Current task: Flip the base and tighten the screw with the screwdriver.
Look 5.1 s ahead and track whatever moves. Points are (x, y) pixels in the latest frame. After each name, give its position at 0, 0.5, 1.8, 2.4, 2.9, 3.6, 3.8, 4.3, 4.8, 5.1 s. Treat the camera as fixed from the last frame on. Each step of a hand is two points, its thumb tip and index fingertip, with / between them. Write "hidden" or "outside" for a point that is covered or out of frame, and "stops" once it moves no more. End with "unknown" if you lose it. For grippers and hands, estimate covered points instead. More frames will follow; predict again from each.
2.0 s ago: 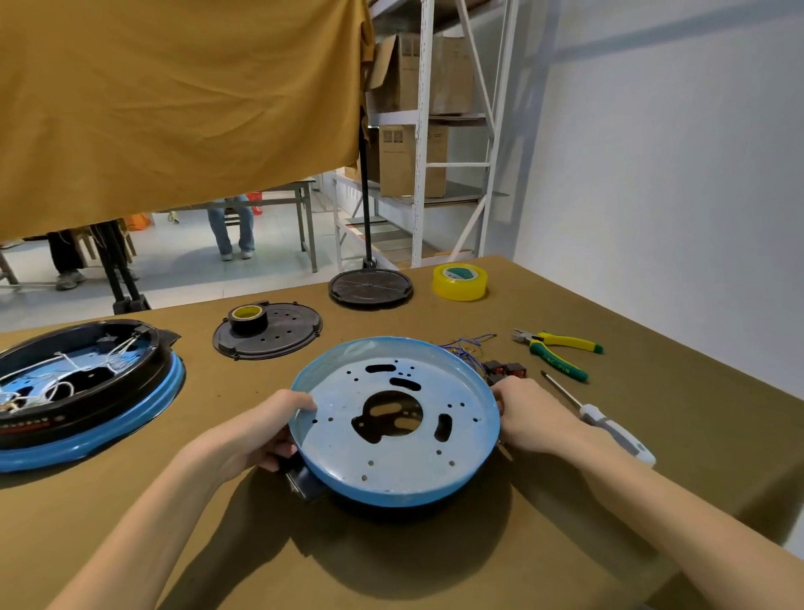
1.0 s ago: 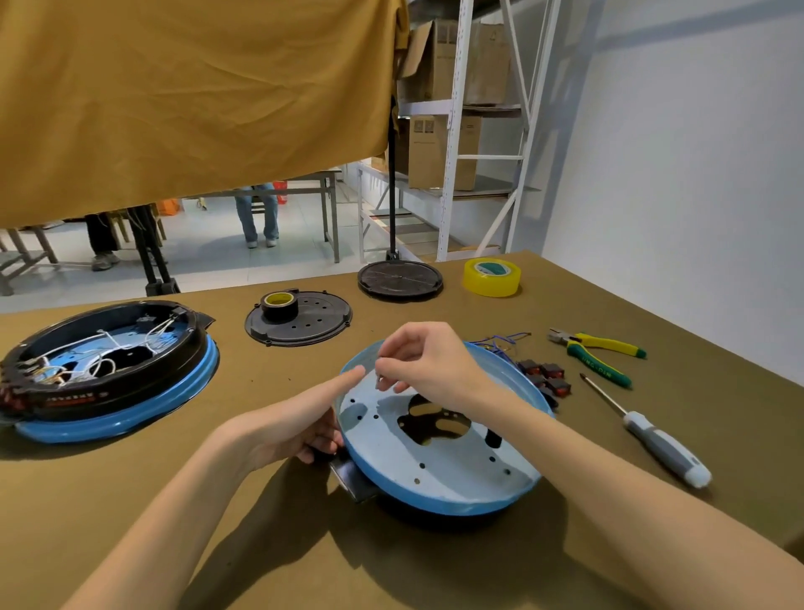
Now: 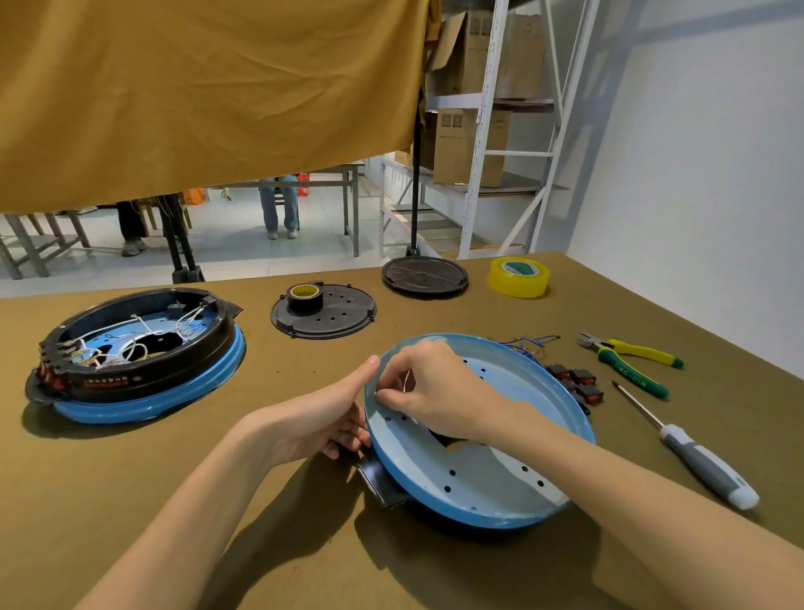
grey and white screwdriver: (687, 447) (687, 447) (687, 447) (687, 447) (687, 447) (687, 447) (687, 447) (687, 447) (687, 447) (673, 422)
left hand: (378, 357)/(372, 427) (374, 353)/(377, 430) (376, 354)/(380, 433) (375, 354)/(377, 430) (379, 361)/(378, 433) (380, 359)/(378, 433) (380, 360)/(379, 430) (377, 357)/(383, 428) (398, 391)/(382, 422) (394, 405)/(386, 423)
right hand: (379, 389)/(373, 395) (377, 387)/(381, 392) (377, 401)/(383, 388) (383, 388)/(375, 390) (389, 384)/(380, 390) (383, 392)/(380, 390) (377, 392)/(384, 393) (383, 392)/(391, 398) (429, 359)/(433, 364) (610, 353)/(610, 345)

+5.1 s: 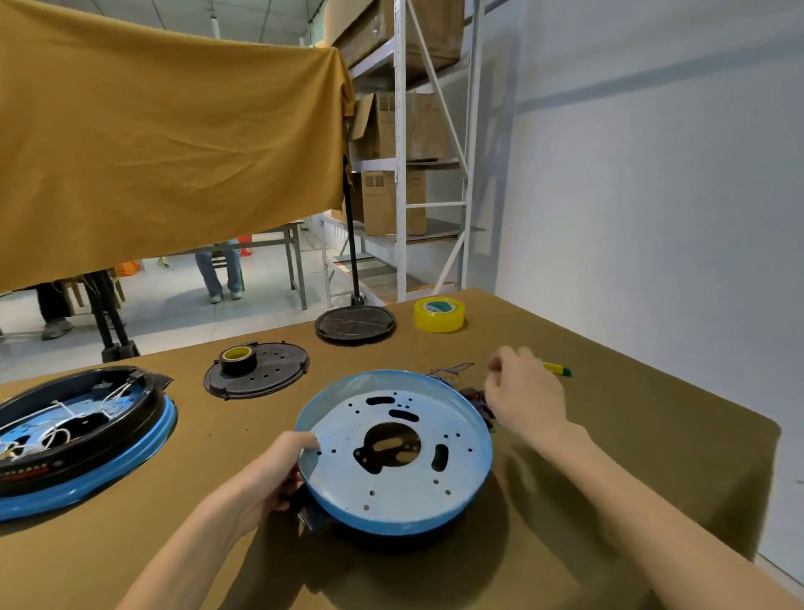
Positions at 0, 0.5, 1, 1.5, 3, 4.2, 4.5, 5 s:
grey and white screwdriver: (546, 420) (520, 388) (405, 350) (341, 353) (314, 373) (310, 375) (307, 375) (303, 378)
small silver screw: (315, 439) (320, 437) (314, 440) (313, 450) (315, 456) stops
left hand: (319, 447)/(315, 465) (320, 417)/(322, 446) (315, 421)/(311, 477) (305, 433)/(320, 489) stops
right hand: (493, 371)/(494, 365) (521, 392)/(525, 387) (406, 326)/(410, 326) (339, 292)/(332, 330) (288, 321)/(310, 323) (284, 340)/(295, 313) (289, 355)/(290, 319) (274, 348)/(288, 324)

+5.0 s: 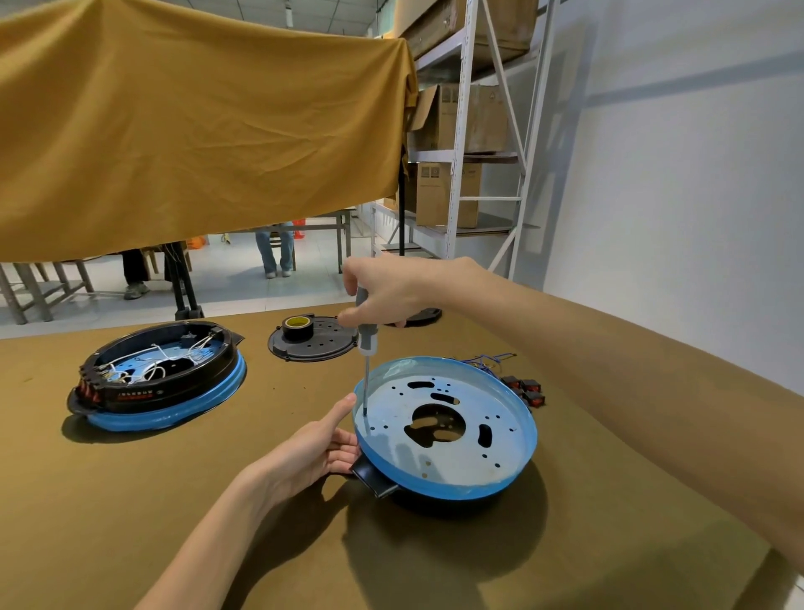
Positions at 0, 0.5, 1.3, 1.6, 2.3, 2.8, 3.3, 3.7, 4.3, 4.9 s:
right hand: (343, 313)/(355, 294) (348, 312)/(358, 286) (347, 312)/(358, 288) (346, 315)/(350, 288) (358, 315)/(352, 288) (354, 322)/(351, 298) (351, 315)/(369, 297) (354, 317)/(364, 295) (350, 317)/(362, 303) (358, 316)/(373, 303)

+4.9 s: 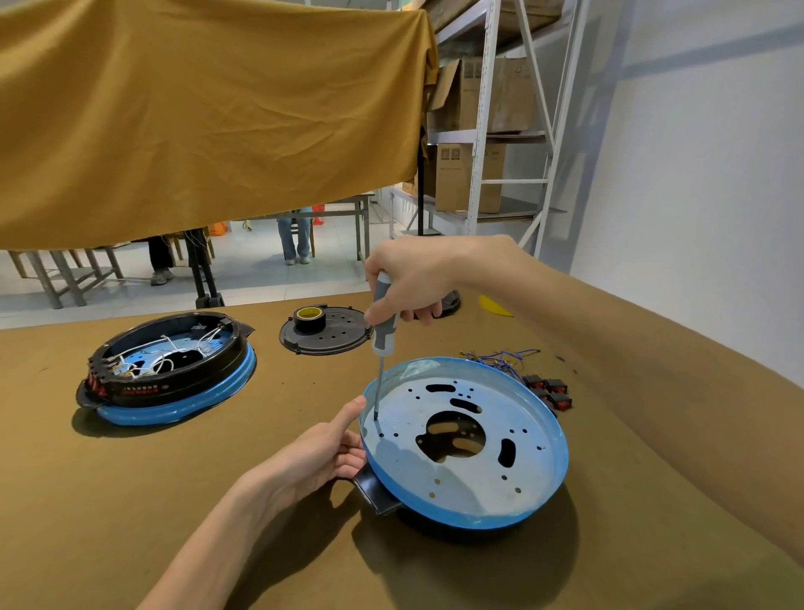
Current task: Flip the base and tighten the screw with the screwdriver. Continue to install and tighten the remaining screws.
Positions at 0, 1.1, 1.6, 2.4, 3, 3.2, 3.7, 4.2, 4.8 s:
round blue and black base: (464, 443) (464, 454) (463, 467) (469, 454) (463, 442) (430, 432) (415, 357) (434, 413) (433, 418)
grey and white screwdriver: (383, 340) (379, 346) (382, 347) (361, 356) (440, 288) (518, 345) (564, 414) (608, 448) (599, 432)
left hand: (367, 397)/(376, 447) (366, 396)/(376, 444) (371, 397)/(381, 434) (370, 410)/(373, 462) (387, 420)/(379, 445) (357, 402)/(349, 412) (410, 379)/(392, 307) (445, 500)/(456, 415) (440, 457)/(437, 434)
right hand: (366, 312)/(383, 298) (356, 321)/(376, 296) (350, 318)/(387, 302) (339, 312)/(382, 306) (451, 279)/(451, 293) (501, 329)/(503, 347) (530, 408)/(540, 401) (570, 436)/(574, 419) (531, 425)/(533, 420)

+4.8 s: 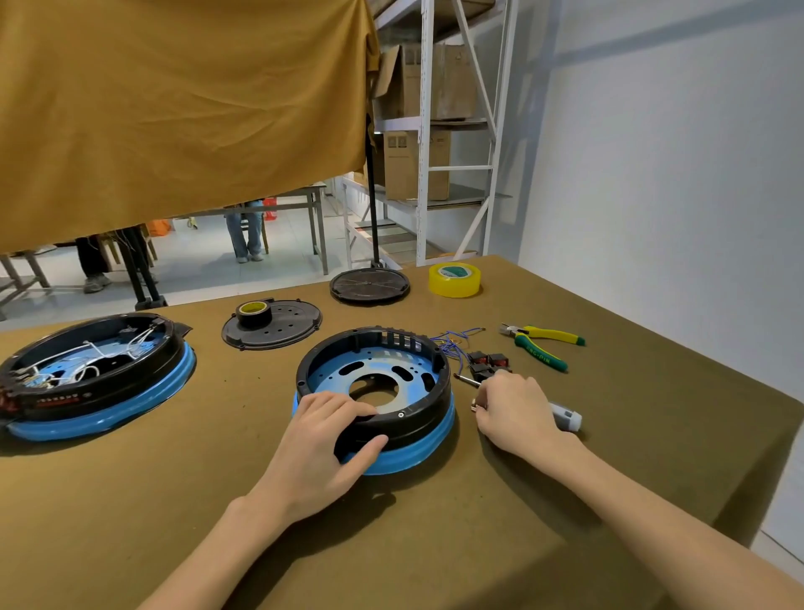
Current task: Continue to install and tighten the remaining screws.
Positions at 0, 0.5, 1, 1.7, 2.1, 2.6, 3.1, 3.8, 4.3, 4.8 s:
round blue and black base: (374, 399) (365, 399) (361, 403) (359, 404) (361, 403) (362, 403) (359, 401) (353, 314) (373, 375) (375, 395)
left hand: (382, 435)/(379, 415) (425, 430)/(426, 406) (406, 427)/(401, 412) (382, 437)/(382, 427) (384, 435)/(387, 417) (399, 436)/(405, 412) (388, 410)/(404, 395) (369, 355)/(327, 296) (301, 346)/(299, 379) (307, 388)/(296, 438)
right hand: (474, 398)/(476, 394) (430, 355)/(428, 358) (420, 364)/(414, 362) (405, 407)/(399, 409) (415, 411)/(402, 400) (428, 404)/(420, 383) (429, 378)/(437, 404) (416, 289)/(413, 321) (443, 353)/(439, 371) (467, 347)/(465, 359)

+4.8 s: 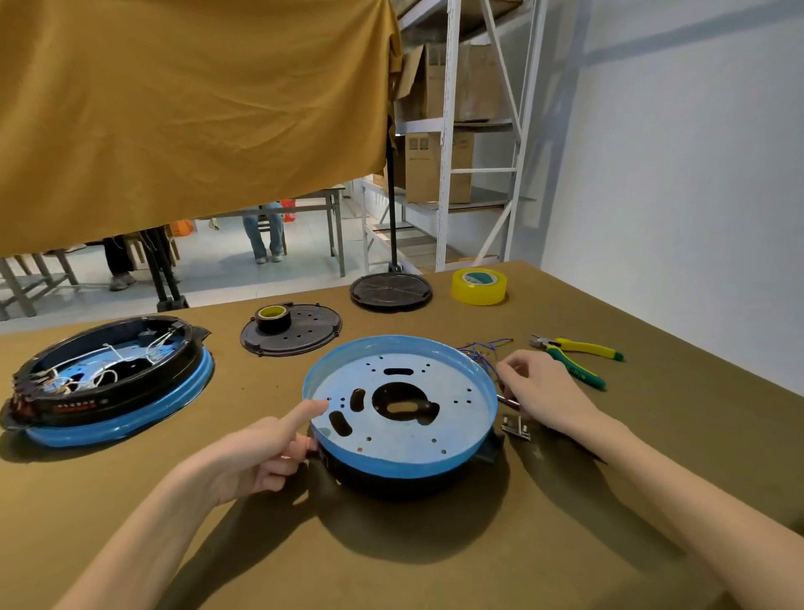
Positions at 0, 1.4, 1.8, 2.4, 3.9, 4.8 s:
round blue and black base: (400, 411) (402, 418) (404, 409) (413, 412) (413, 416) (428, 408)
small silver screw: hidden hidden hidden (325, 407) (325, 415) (337, 388)
left hand: (329, 403)/(316, 454) (329, 413)/(323, 453) (330, 407)/(324, 450) (321, 379)/(327, 453) (321, 393)/(327, 456) (319, 394)/(335, 415)
right hand: (498, 362)/(496, 374) (520, 415)/(514, 400) (432, 354)/(428, 356) (325, 395)/(326, 389) (326, 400)/(327, 396) (343, 375)/(344, 367)

